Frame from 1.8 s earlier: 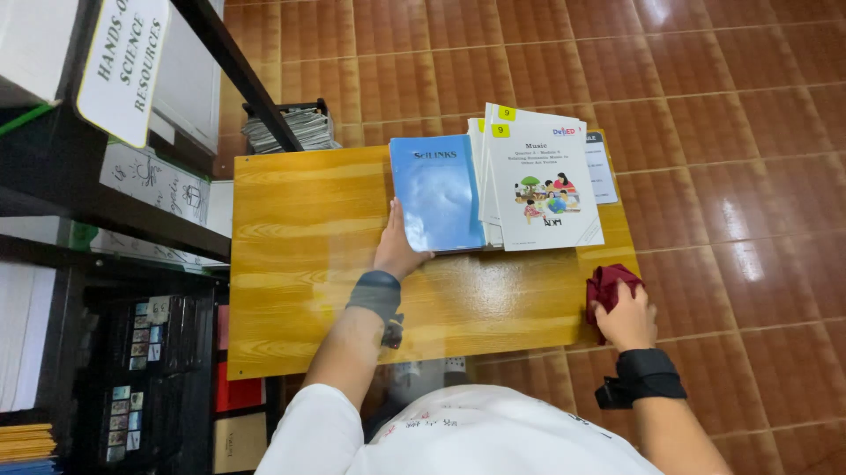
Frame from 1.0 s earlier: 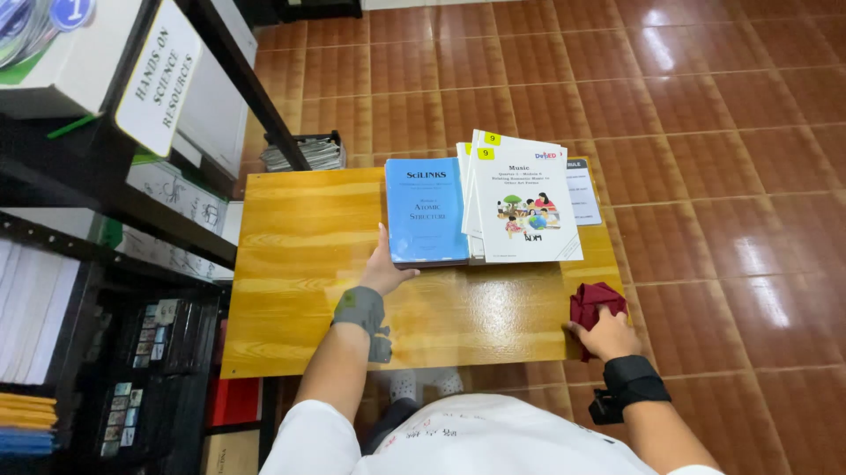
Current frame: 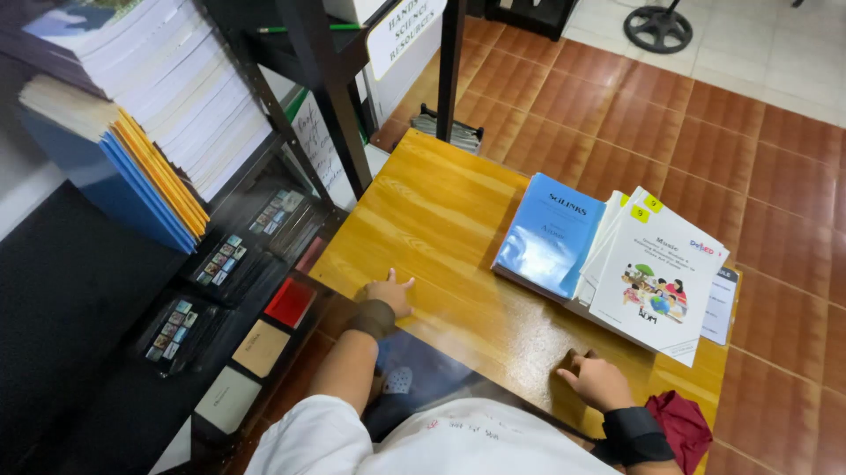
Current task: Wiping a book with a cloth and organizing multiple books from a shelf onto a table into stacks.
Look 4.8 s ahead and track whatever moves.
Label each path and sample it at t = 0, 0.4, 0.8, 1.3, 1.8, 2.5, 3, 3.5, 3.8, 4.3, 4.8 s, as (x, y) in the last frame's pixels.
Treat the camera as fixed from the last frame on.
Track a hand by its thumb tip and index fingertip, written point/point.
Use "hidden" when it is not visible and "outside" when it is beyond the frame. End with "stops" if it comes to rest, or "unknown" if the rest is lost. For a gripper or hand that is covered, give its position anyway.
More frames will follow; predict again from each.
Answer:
blue SciLINKS booklet: (99, 185) (99, 185) (99, 185) (99, 185) (117, 152) (73, 183) (280, 202) (541, 196) (583, 203) (558, 189) (482, 165)
left hand: (411, 313)/(413, 277) (410, 313)/(407, 278) (284, 223)/(232, 205) (204, 190)/(99, 181) (189, 188)/(133, 169) (115, 233)/(116, 236) (249, 237)/(251, 215) (473, 225)/(486, 209) (509, 217)/(525, 201) (489, 202)/(504, 191) (430, 179)/(438, 173)
right hand: (558, 371)/(575, 371) (533, 349)/(548, 343) (501, 336)/(515, 327) (412, 293)/(423, 269) (339, 277)/(347, 252) (328, 261)/(334, 236) (391, 235)/(389, 198) (581, 261)/(569, 243) (610, 270)/(607, 244) (581, 254)/(575, 238) (506, 215)/(508, 202)

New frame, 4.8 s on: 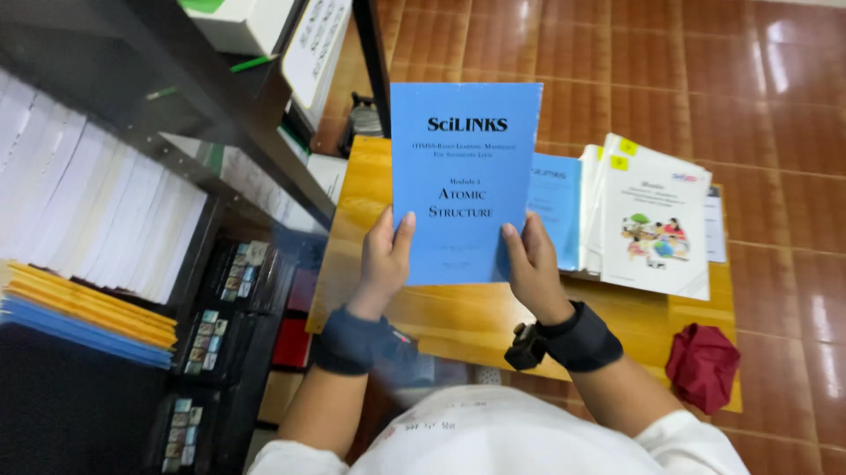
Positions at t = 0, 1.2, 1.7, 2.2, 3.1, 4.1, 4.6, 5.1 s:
blue SciLINKS booklet: (463, 183) (394, 192) (393, 193) (380, 192) stops
blue SciLINKS booklet: (82, 346) (82, 346) (82, 346) (82, 346) (86, 286) (188, 339) (448, 222) (520, 184)
left hand: (411, 217)/(417, 204) (382, 239)/(369, 209) (383, 247)/(371, 218) (355, 254)/(348, 235) (170, 301)/(108, 310) (166, 429)/(172, 404) (386, 277)/(389, 243) (452, 227)/(438, 181)
right hand: (504, 228)/(501, 211) (407, 228)/(419, 194) (403, 238)/(419, 194) (392, 244)/(407, 194) (354, 330)/(341, 301) (366, 347)/(340, 304) (533, 275)/(534, 228) (578, 248)/(588, 211)

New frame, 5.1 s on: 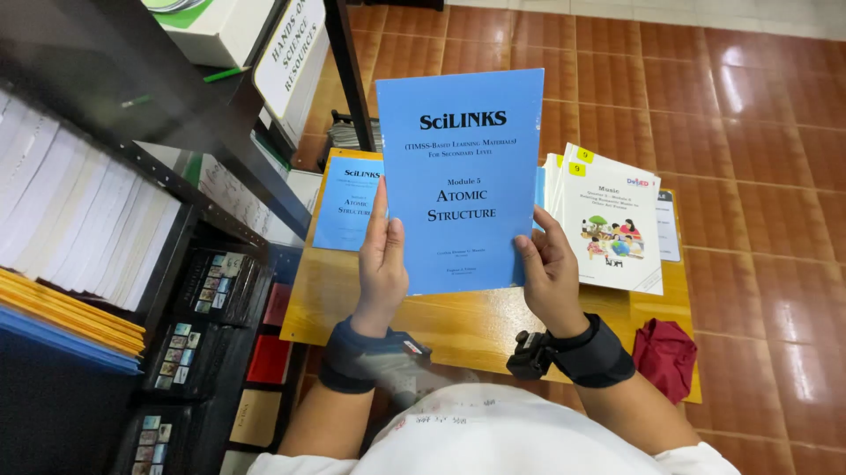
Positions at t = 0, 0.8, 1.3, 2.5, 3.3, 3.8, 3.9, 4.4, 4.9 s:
blue SciLINKS booklet: (460, 182) (417, 167) (383, 170) (366, 199) (330, 210) stops
blue SciLINKS booklet: (59, 354) (59, 354) (59, 354) (59, 354) (59, 354) (59, 354) (59, 354) outside (18, 406)
left hand: (396, 222)/(383, 182) (352, 202)/(343, 164) (362, 211)/(331, 177) (346, 225)/(342, 213) (270, 253)/(264, 231) (99, 331)/(19, 350) (106, 323)/(42, 330) (102, 320)/(51, 321) (88, 434)/(103, 428)
right hand: (518, 240)/(526, 206) (477, 229)/(486, 196) (432, 202)/(443, 170) (381, 232)/(406, 205) (390, 242)/(407, 216) (414, 260)/(422, 239) (418, 261)/(424, 240) (442, 279)/(446, 258) (393, 315)/(388, 289)

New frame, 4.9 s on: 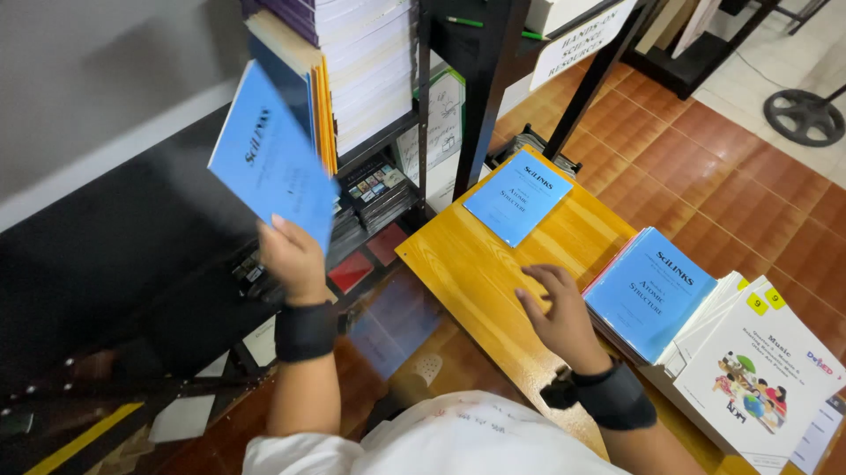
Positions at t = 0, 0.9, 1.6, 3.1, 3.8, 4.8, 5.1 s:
blue SciLINKS booklet: (275, 161) (626, 208) (604, 209) (591, 200) (509, 203) (507, 196) (506, 190)
left hand: (278, 214)/(282, 218) (540, 225)/(542, 181) (536, 212)/(554, 170) (530, 205)/(538, 167) (477, 218)/(476, 192) (478, 218)/(477, 188) (434, 179)/(437, 152)
right hand: (519, 291)/(526, 270) (634, 289)/(642, 269) (595, 290)/(663, 278) (590, 270)/(648, 256) (523, 230)/(542, 228) (501, 230)/(531, 226) (494, 235)/(511, 222)

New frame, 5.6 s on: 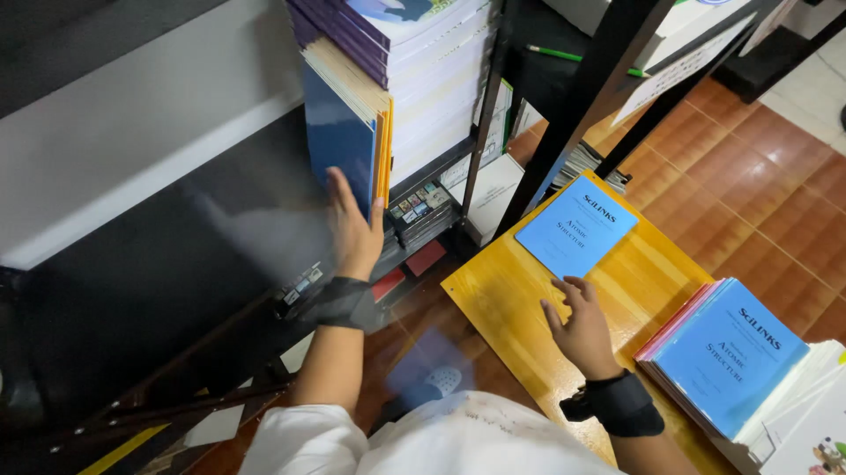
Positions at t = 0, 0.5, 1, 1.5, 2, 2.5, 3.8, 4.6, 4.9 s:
blue SciLINKS booklet: (338, 139) (332, 160) (545, 242) (675, 292) (685, 294) (672, 281) (578, 246) (577, 242) (581, 238)
left hand: (381, 199)/(332, 168) (342, 232)/(331, 206) (476, 274)/(437, 214) (595, 289)/(592, 226) (613, 286)/(616, 223) (608, 273)/(611, 211) (533, 265)/(541, 230) (529, 253)/(544, 239) (534, 268)/(549, 233)
right hand: (543, 304)/(554, 281) (501, 313)/(506, 289) (563, 307)/(644, 262) (664, 356)/(745, 333) (668, 359)/(749, 343) (659, 351)/(739, 338) (575, 278)/(615, 266) (547, 285)/(598, 265) (553, 281)/(606, 259)

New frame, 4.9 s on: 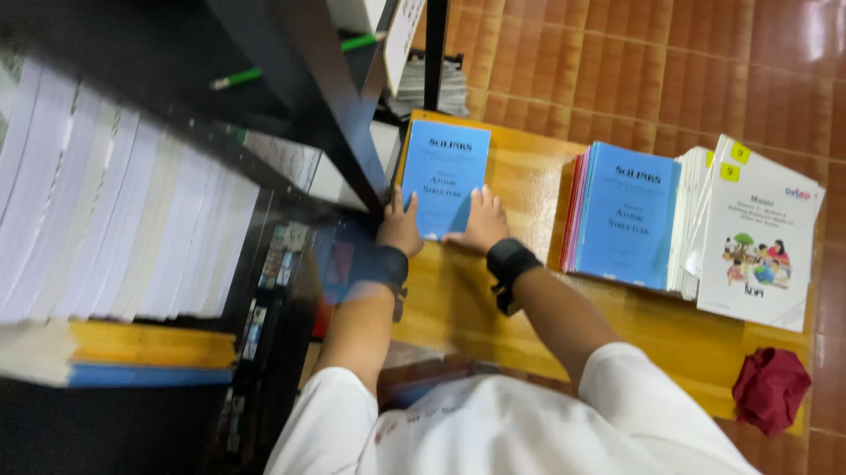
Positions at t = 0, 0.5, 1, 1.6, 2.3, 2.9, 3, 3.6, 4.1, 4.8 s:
blue SciLINKS booklet: (444, 181) (428, 207) (428, 207) (428, 207) (428, 207) (428, 207) (428, 207) (428, 207) (428, 207) hidden
blue SciLINKS booklet: (148, 383) (148, 383) (102, 300) (44, 426) (542, 325) (558, 275) (544, 271) (518, 254) (483, 200) (445, 198)
left hand: (421, 238)/(413, 193) (262, 321)/(237, 314) (189, 344)/(110, 345) outside (487, 426)/(427, 360) (504, 367)/(477, 279) (490, 364)/(461, 275) (449, 332)/(427, 256) (444, 238)/(420, 184) (433, 237)/(409, 198)
right hand: (445, 239)/(478, 187) (406, 257)/(418, 208) (381, 336)/(371, 300) (443, 387)/(433, 357) (615, 402)/(672, 328) (587, 360)/(684, 311) (575, 358)/(662, 299) (537, 346)/(626, 292) (501, 247)/(545, 206) (452, 243)/(489, 195)

